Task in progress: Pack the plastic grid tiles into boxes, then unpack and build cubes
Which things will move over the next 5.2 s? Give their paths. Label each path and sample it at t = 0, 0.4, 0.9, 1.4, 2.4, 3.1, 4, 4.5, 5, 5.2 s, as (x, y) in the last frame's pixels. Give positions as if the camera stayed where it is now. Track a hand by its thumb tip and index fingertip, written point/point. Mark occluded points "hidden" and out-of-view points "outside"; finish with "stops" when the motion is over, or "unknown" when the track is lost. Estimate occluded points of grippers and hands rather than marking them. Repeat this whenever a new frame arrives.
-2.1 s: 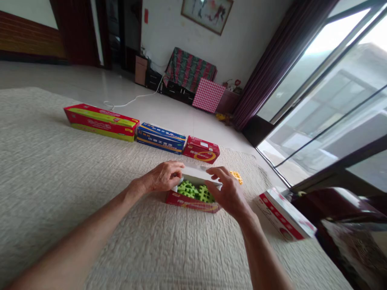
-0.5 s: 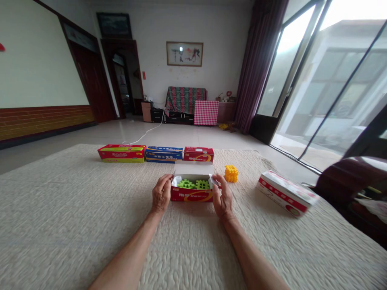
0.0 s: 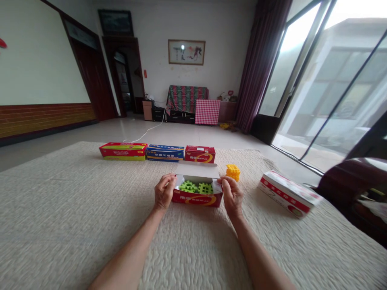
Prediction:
left hand: (174, 179)/(177, 180) (176, 179)/(177, 179) (176, 180)/(177, 170) (178, 179)/(177, 172) (178, 183)/(179, 171) (179, 181)/(179, 172) (178, 180)/(179, 179) (183, 179)/(182, 176) (186, 182)/(183, 177) (186, 183)/(183, 176)
right hand: (224, 181)/(220, 180) (222, 183)/(220, 176) (221, 184)/(220, 171) (225, 180)/(216, 176) (219, 182)/(217, 177) (216, 185)/(217, 177) (217, 186)/(216, 182) stops

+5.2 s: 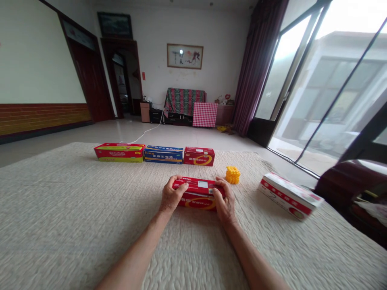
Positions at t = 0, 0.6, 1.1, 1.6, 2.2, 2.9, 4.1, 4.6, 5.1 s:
red cardboard box with yellow swirl: (197, 193) (198, 192) (200, 192) (200, 191) (202, 190) (202, 189) (203, 187) stops
left hand: (186, 185)/(182, 178) (185, 183)/(176, 172) (187, 185)/(177, 172) (192, 193)/(177, 172) (192, 193)/(179, 173) (194, 194)/(185, 177) (193, 193)/(182, 174) (194, 192)/(183, 175) (193, 193)/(179, 174)
right hand: (216, 188)/(215, 185) (217, 186)/(218, 180) (220, 185)/(220, 180) (221, 184)/(221, 179) stops

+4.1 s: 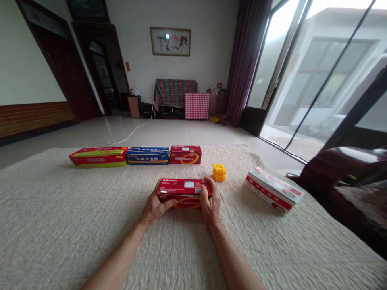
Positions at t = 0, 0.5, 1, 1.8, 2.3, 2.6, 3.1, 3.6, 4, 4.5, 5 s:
red cardboard box with yellow swirl: (183, 193) (182, 191) (183, 191) (178, 191) (182, 184) (188, 182) (221, 141) (218, 150) (219, 153) stops
white and red cardboard box: (273, 190) (273, 190) (273, 190) (273, 190) (273, 190) (273, 190) (273, 190) (273, 190) (273, 190) (272, 188) (263, 191)
left hand: (174, 199)/(165, 178) (174, 198)/(166, 179) (174, 199)/(161, 178) (174, 198)/(162, 178) (180, 187)/(171, 173) (178, 187)/(173, 178) (208, 144)/(203, 140) (211, 150)/(206, 150) (202, 160)/(204, 162) (204, 178)/(209, 176) (247, 179)/(248, 178)
right hand: (204, 186)/(204, 179) (205, 187)/(205, 179) (204, 187)/(205, 178) (188, 193)/(188, 181) (198, 189)/(189, 176) (204, 189)/(201, 174) (234, 145)/(235, 136) (231, 151)/(230, 145) (228, 154)/(225, 146) (254, 174)/(257, 164) (270, 193)/(272, 179)

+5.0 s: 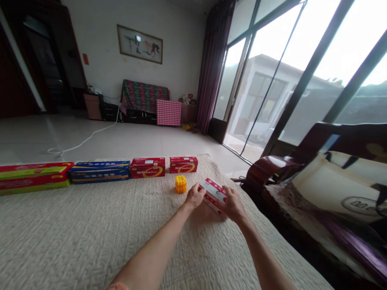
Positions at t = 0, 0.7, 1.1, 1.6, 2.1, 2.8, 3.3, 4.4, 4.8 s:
white and red cardboard box: (215, 197) (111, 237) (112, 233) (106, 233) (112, 231) (119, 228) (118, 226) (124, 210) (126, 200)
left hand: (202, 188)/(203, 188) (107, 223)/(111, 212) (108, 223)/(112, 210) (109, 223)/(111, 208) (108, 225)/(111, 209) (114, 224)/(117, 209) (104, 214)/(104, 202) (115, 208)/(121, 199) (119, 204)/(119, 190)
right hand: (219, 200)/(220, 187) (147, 223)/(143, 211) (146, 226)/(143, 214) (142, 220)/(140, 211) (155, 190)/(160, 185) (148, 205)/(157, 193) (163, 203)/(160, 195) (160, 204)/(156, 194) (159, 198)/(154, 194)

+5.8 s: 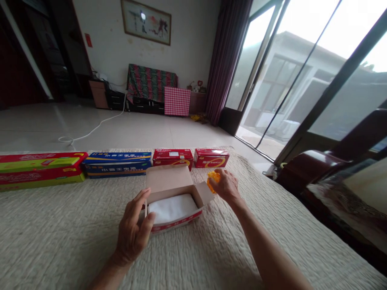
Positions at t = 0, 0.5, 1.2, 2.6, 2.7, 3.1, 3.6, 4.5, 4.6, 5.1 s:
yellow open-grid tile: (213, 176) (172, 198) (161, 210) (161, 210) (161, 210) (161, 210) (161, 210) hidden hidden hidden
yellow plastic tile: hidden (213, 179) (213, 179) (187, 197) (186, 199) (184, 204) stops
yellow plastic tile: hidden hidden hidden (214, 180) (214, 180) (214, 180) (216, 180) (162, 207) (161, 212) (161, 212)
right hand: (213, 177)/(216, 171) (179, 204)/(166, 192) (208, 177)/(203, 172) (191, 205)/(179, 195) (191, 205)/(181, 195) (217, 180)/(211, 174) (221, 185)/(214, 179) (164, 215)/(155, 203) (165, 213)/(156, 199) (220, 183)/(213, 171)

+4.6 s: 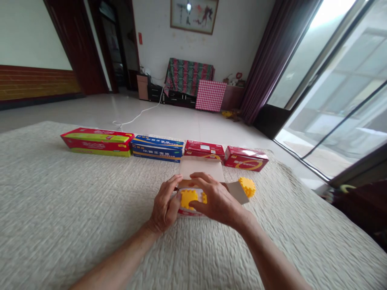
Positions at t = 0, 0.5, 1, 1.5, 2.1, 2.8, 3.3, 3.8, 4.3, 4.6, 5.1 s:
yellow plastic tile: (247, 184) (247, 184) (248, 185) (222, 184) (212, 197) stops
yellow plastic frame tile: hidden hidden hidden hidden hidden (246, 186) (226, 175) (188, 195) (188, 199) stops
yellow plastic tile: hidden hidden hidden hidden hidden hidden (247, 186) (247, 186) (247, 186) (249, 186) (247, 173)
right hand: (193, 201)/(187, 186) (253, 188)/(246, 173) (252, 191)/(244, 179) (230, 193)/(222, 179) (231, 192)/(222, 181) (254, 193)/(241, 179) (230, 184)/(224, 170) (194, 201)/(186, 185) (257, 190)/(248, 175) (254, 194)/(242, 179) (246, 184)/(239, 170)

